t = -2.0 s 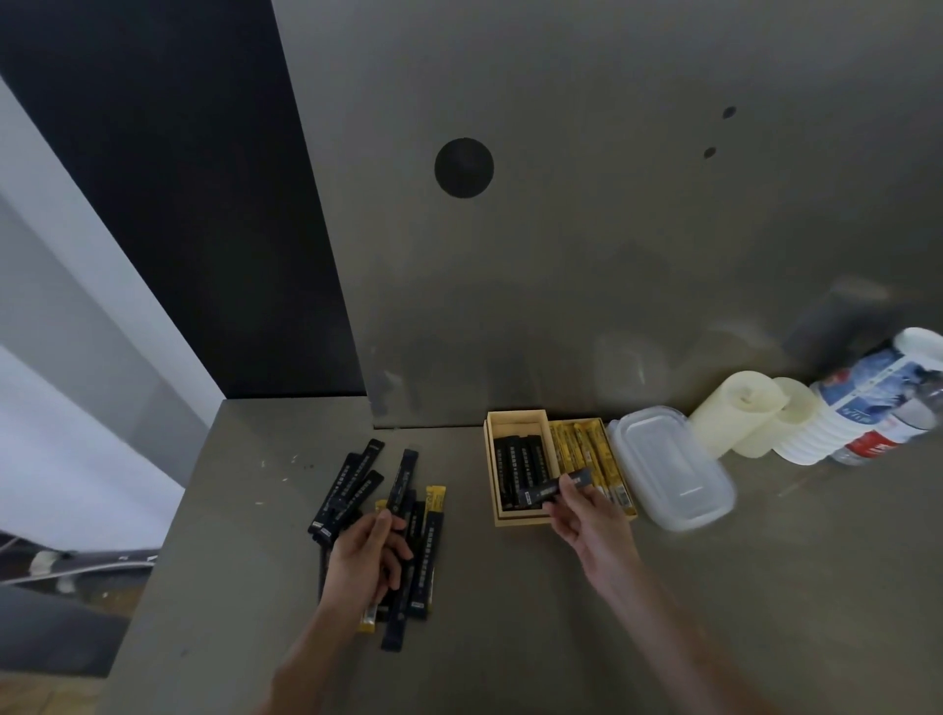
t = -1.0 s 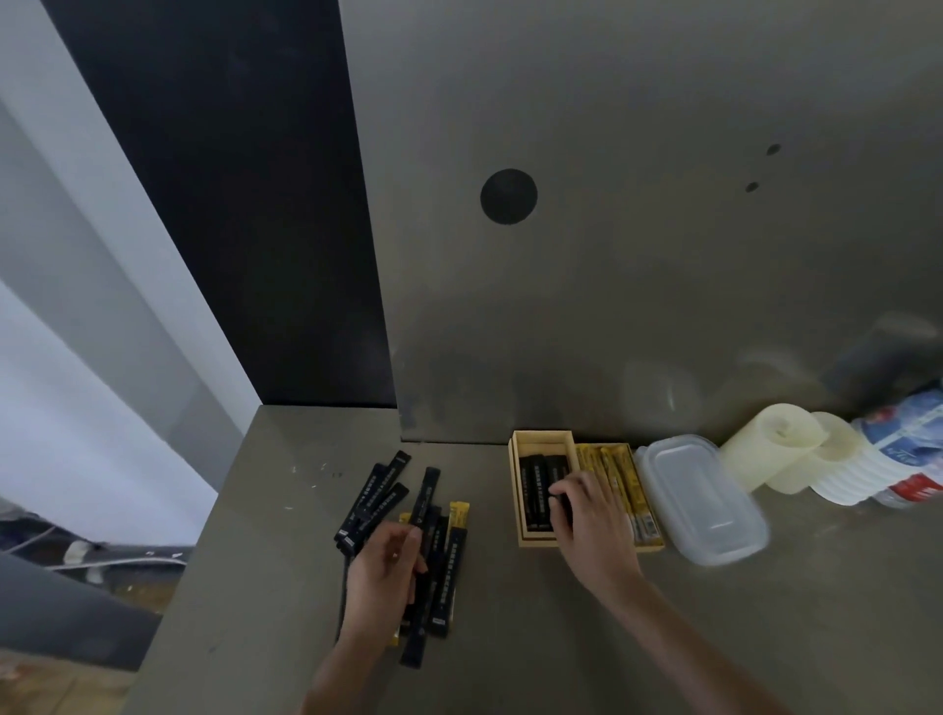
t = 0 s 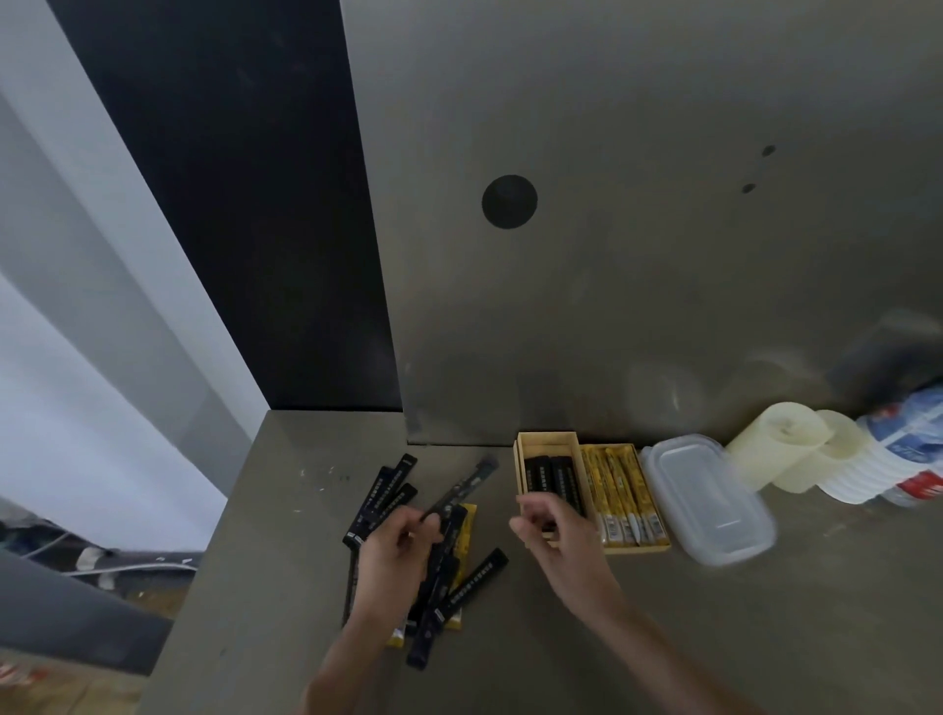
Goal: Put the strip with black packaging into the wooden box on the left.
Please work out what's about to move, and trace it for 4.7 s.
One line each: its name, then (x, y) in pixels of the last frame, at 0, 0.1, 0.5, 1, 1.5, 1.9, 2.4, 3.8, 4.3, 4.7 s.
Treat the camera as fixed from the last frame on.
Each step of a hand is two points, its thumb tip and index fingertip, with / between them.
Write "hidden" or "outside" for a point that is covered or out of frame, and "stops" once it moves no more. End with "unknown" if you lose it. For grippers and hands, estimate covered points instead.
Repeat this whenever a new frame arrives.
black stick packet: (460, 491) (491, 501) (536, 495) (561, 493) (564, 499) (559, 479) (554, 485) hidden hidden hidden
black stick packet: hidden hidden (449, 540) (449, 541) (447, 543) (448, 540) (448, 536) (492, 519) stops
left hand: (431, 520)/(436, 534) (451, 533)/(456, 535) (438, 547)/(443, 528) (455, 550)/(444, 535) (459, 558)/(443, 535) (452, 554)/(440, 544) (451, 551)/(440, 547) (471, 545)/(480, 554) (455, 539)/(464, 519) (447, 534)/(444, 501)
right hand: (513, 519)/(514, 504) (503, 506)/(498, 515) (537, 494)/(525, 501) (561, 492)/(558, 507) (564, 494)/(555, 500) (557, 480)/(559, 472) (533, 494)/(541, 497) (499, 501)/(499, 515) (513, 513)/(509, 509) (513, 529)/(512, 510)

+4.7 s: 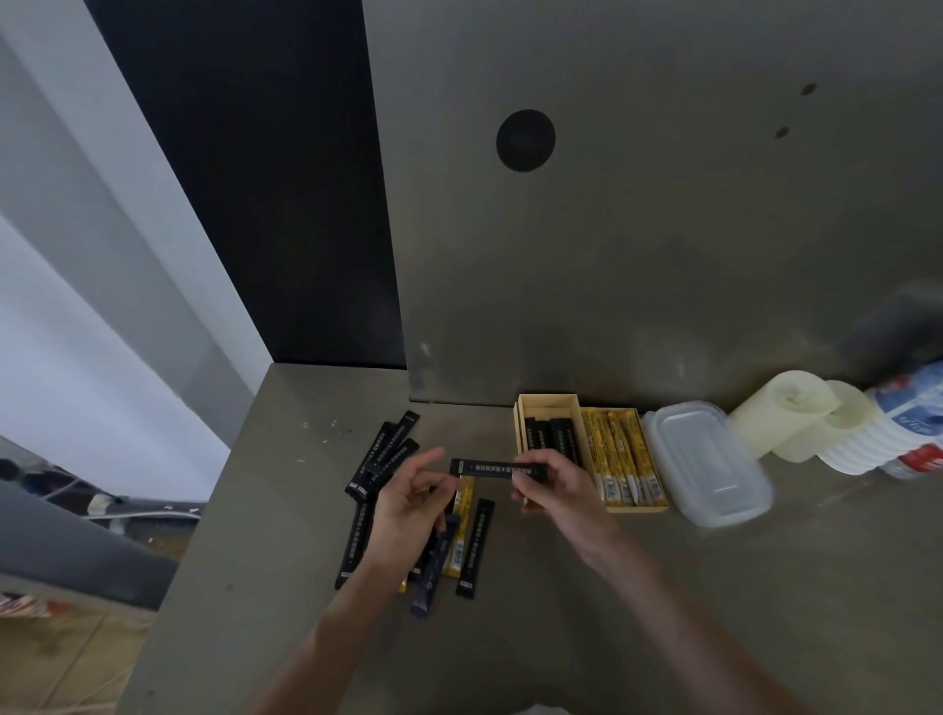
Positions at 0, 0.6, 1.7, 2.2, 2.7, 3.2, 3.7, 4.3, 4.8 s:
black stick packet: (498, 470) (521, 466) (541, 447) hidden hidden hidden hidden hidden hidden
black stick packet: (476, 547) (476, 547) (476, 547) (476, 547) (474, 551) (473, 556) (475, 544) (520, 546) (559, 451)
left hand: (449, 486)/(446, 454) (472, 505)/(476, 505) (460, 526)/(439, 530) (456, 572)/(450, 530) (438, 594)/(450, 539) (440, 533)/(442, 522) (450, 509)/(444, 523) stops
right hand: (514, 484)/(513, 465) (528, 462)/(521, 460) (535, 478)/(526, 470) (503, 518)/(500, 521) (479, 549)/(477, 526) (490, 544)/(483, 528) (499, 534)/(488, 520) (517, 527)/(522, 518) (555, 430)/(574, 417)

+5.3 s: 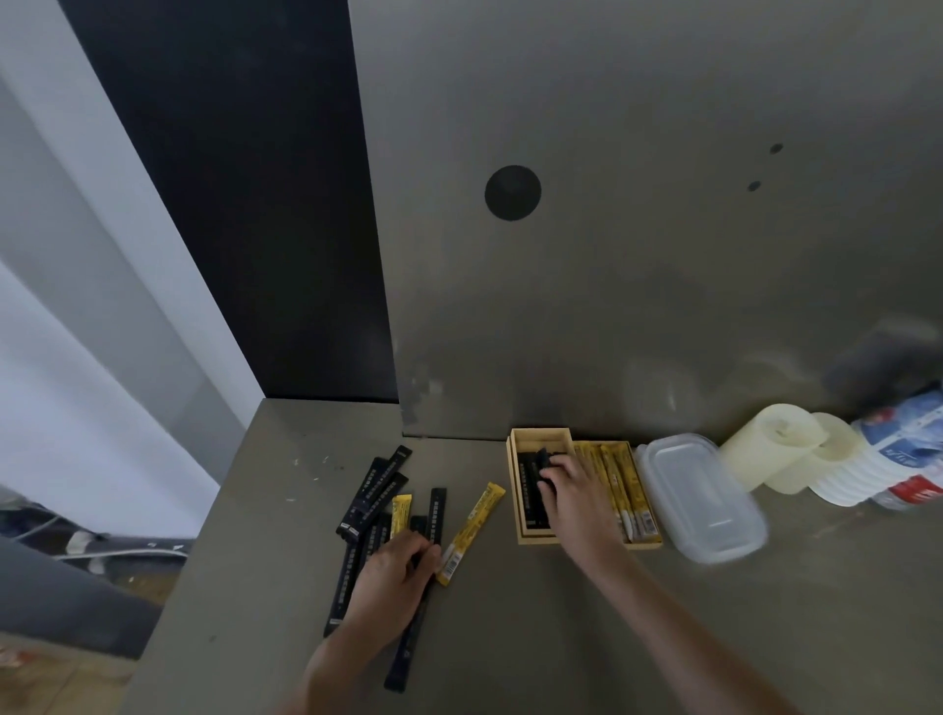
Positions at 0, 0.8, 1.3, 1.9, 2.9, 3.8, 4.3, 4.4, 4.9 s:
yellow stick packet: (470, 532) (479, 526) (478, 522) (490, 522) (648, 496) (631, 474) (614, 477) (613, 475) hidden
left hand: (436, 551)/(434, 569) (463, 570)/(443, 556) (447, 551)/(439, 572) (427, 544)/(437, 582) (429, 549)/(438, 582) (430, 549)/(437, 582) (431, 548)/(437, 581) (430, 549)/(436, 581) (418, 545)/(429, 565)
right hand: (543, 485)/(544, 477) (520, 518)/(515, 511) (483, 543)/(478, 559) (491, 506)/(483, 518) (644, 480)/(620, 487) (604, 482)/(608, 483) (606, 487)/(604, 488) (607, 488)/(607, 485) (527, 518)/(526, 513)

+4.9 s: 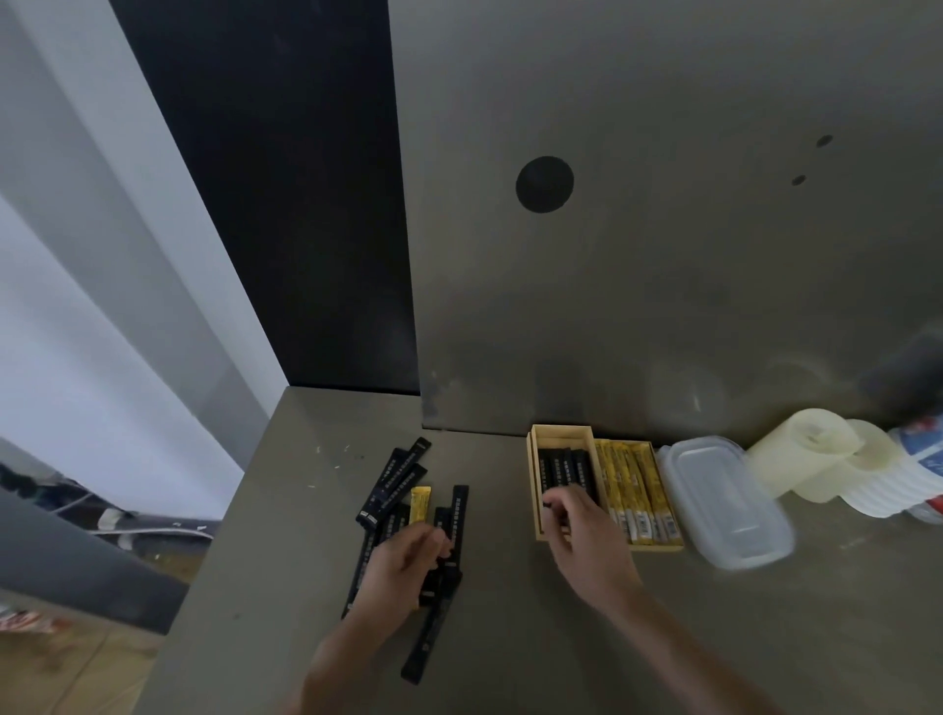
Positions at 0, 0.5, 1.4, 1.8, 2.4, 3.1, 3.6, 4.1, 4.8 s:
black stick packet: (396, 494) (396, 494) (414, 487) (501, 505) (517, 489) (508, 519) (519, 501) stops
black stick packet: (383, 484) (382, 480) (398, 487) (479, 493) (494, 608) stops
black stick packet: hidden (393, 553) hidden hidden hidden (491, 499) (509, 519) (525, 510) (553, 477)
left hand: (436, 537)/(447, 557) (388, 504)/(367, 488) (403, 506)/(402, 514) (479, 516)/(484, 525) (445, 517)/(452, 519) (476, 506)/(485, 514) (485, 534)/(493, 528) (502, 533)/(497, 548) (478, 536)/(487, 561)
right hand: (546, 515)/(545, 510) (548, 526)/(542, 524) (522, 526)/(525, 515) (487, 498)/(484, 525) (534, 480)/(529, 500) (511, 502)/(513, 528) (529, 500)/(522, 517) (524, 512)/(517, 529) (563, 486)/(567, 483)

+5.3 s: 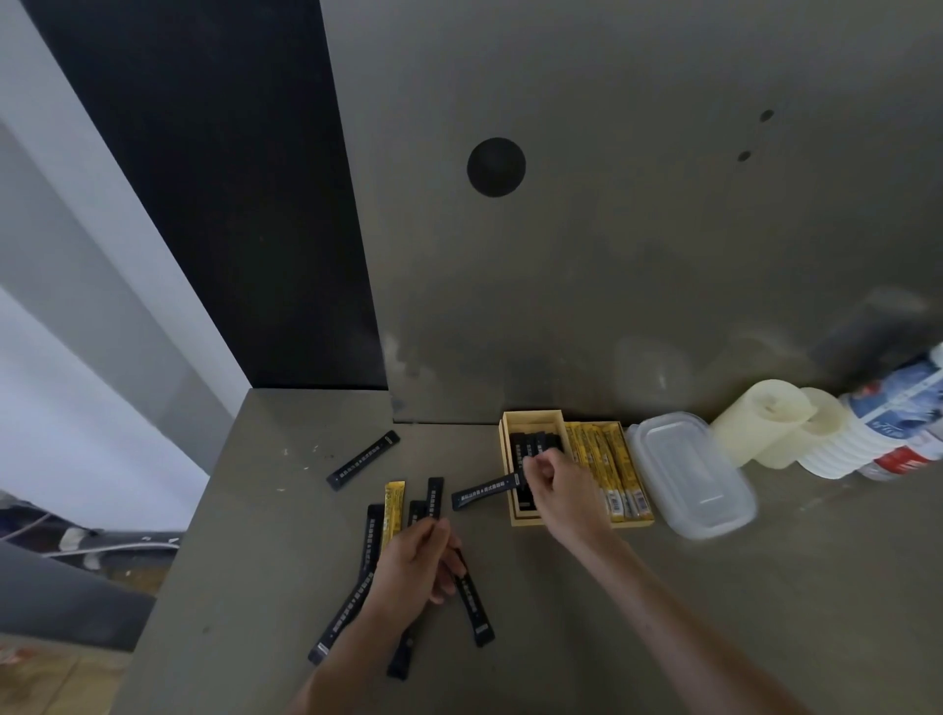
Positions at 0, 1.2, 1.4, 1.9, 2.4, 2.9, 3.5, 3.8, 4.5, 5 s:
black stick packet: (491, 489) (468, 509) (469, 510) (505, 496) (546, 471) (540, 466) (540, 467) (539, 468) hidden hidden
black stick packet: (364, 458) (364, 458) (364, 458) (364, 458) (364, 458) (364, 458) (363, 458) (363, 456) (417, 483) (449, 497)
left hand: (444, 528)/(456, 549) (458, 501)/(460, 506) (465, 511)/(467, 514) (419, 508)/(422, 505) (405, 520)/(388, 521) (405, 522)/(386, 531) (351, 474)/(339, 470) (355, 469)/(345, 467) (412, 505)/(417, 528) (423, 518)/(431, 531)
right hand: (527, 459)/(530, 467) (487, 540)/(485, 541) (484, 543)/(485, 545) (493, 525)/(496, 516) (539, 486)/(537, 487) (537, 475)/(550, 470) (542, 474)/(552, 477) (543, 477)/(551, 483) (544, 486)/(545, 474) (520, 482)/(518, 481)

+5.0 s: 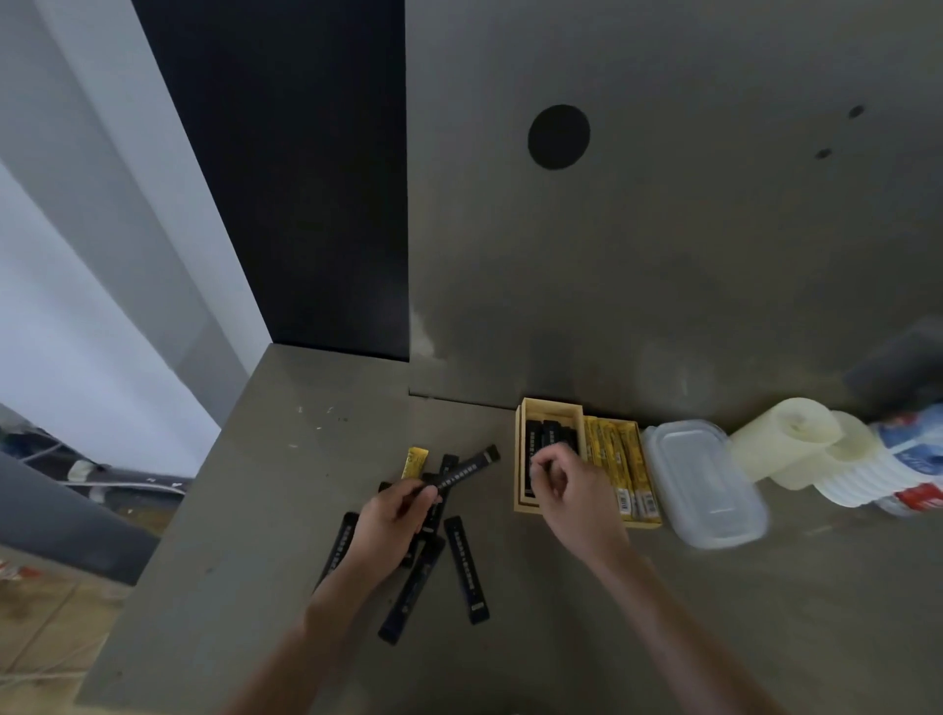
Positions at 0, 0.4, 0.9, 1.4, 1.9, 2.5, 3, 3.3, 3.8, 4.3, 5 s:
black stick packet: (460, 473) (469, 505) (599, 449) (611, 462) (575, 458) stops
black stick packet: (439, 495) (439, 495) (439, 495) (439, 495) (439, 495) (439, 495) (439, 495) (443, 488) (430, 468) (417, 467) (479, 501)
left hand: (431, 491)/(438, 504) (439, 503)/(437, 523) (431, 490)/(436, 515) (430, 491)/(437, 513) (431, 490)/(437, 510) (433, 490)/(438, 512) (429, 490)/(419, 495) (451, 497)/(430, 487) (430, 487)/(433, 493) (419, 482)/(426, 488) (437, 486)/(447, 457)
right hand: (534, 467)/(532, 467) (480, 505)/(476, 487) (601, 456)/(590, 458) (602, 465)/(592, 468) (575, 457)/(581, 457) (565, 471)/(571, 466) (572, 493)/(570, 488) (573, 494)/(570, 490) (572, 493)/(569, 487) (572, 493)/(568, 488) (486, 519)/(480, 519)

